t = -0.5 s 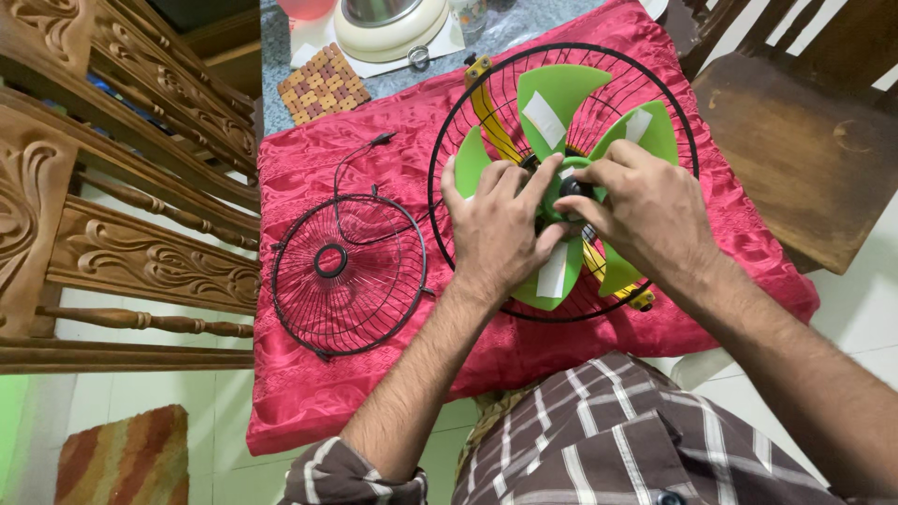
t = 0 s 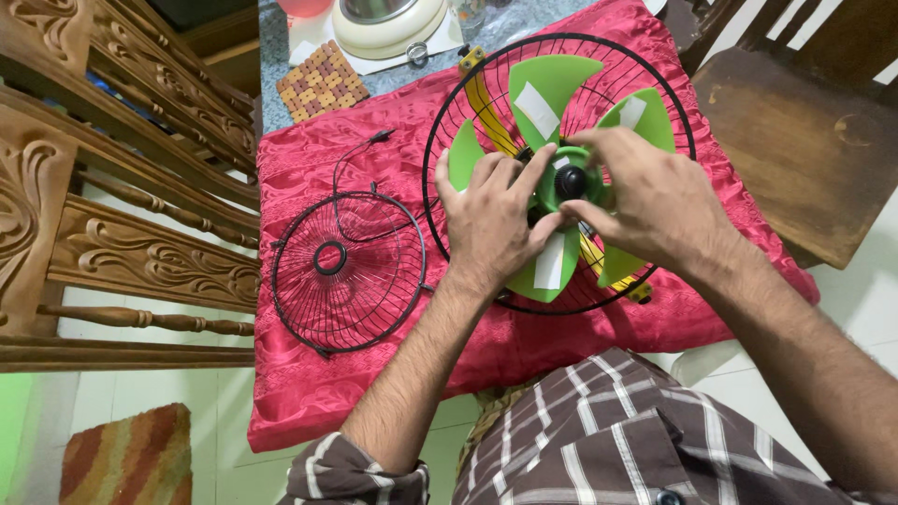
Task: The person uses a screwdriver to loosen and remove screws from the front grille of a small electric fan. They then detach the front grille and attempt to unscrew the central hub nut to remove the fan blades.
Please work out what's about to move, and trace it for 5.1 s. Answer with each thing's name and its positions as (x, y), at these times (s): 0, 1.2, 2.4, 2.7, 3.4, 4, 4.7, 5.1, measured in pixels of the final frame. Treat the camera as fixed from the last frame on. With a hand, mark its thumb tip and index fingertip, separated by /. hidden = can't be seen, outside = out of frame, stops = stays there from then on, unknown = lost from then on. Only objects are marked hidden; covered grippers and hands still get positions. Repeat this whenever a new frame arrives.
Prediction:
left hand: (567, 219)/(549, 143) (564, 228)/(546, 151) (546, 215)/(500, 134) (364, 157)/(325, 165) (537, 220)/(528, 168) (567, 220)/(561, 145) stops
right hand: (564, 215)/(574, 158) (551, 200)/(601, 188) (560, 190)/(611, 193) (571, 203)/(597, 185) (557, 210)/(574, 172) (563, 199)/(611, 197) (564, 194)/(605, 193) (568, 209)/(571, 172)

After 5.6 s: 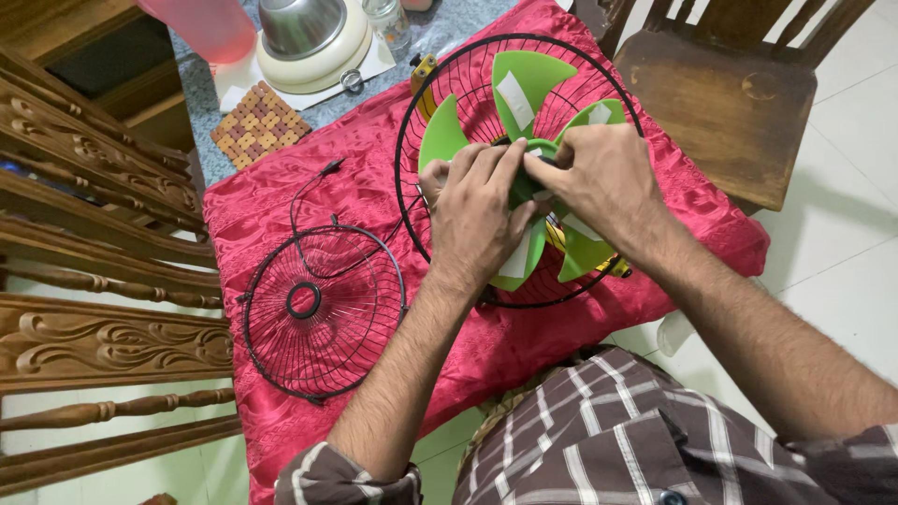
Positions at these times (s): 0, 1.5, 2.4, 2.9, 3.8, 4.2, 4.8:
right hand: (526, 159)/(562, 163) (527, 176)/(552, 161) (524, 178)/(547, 154) (530, 194)/(527, 159) (519, 174)/(554, 162) (536, 187)/(546, 158) (515, 174)/(555, 161)

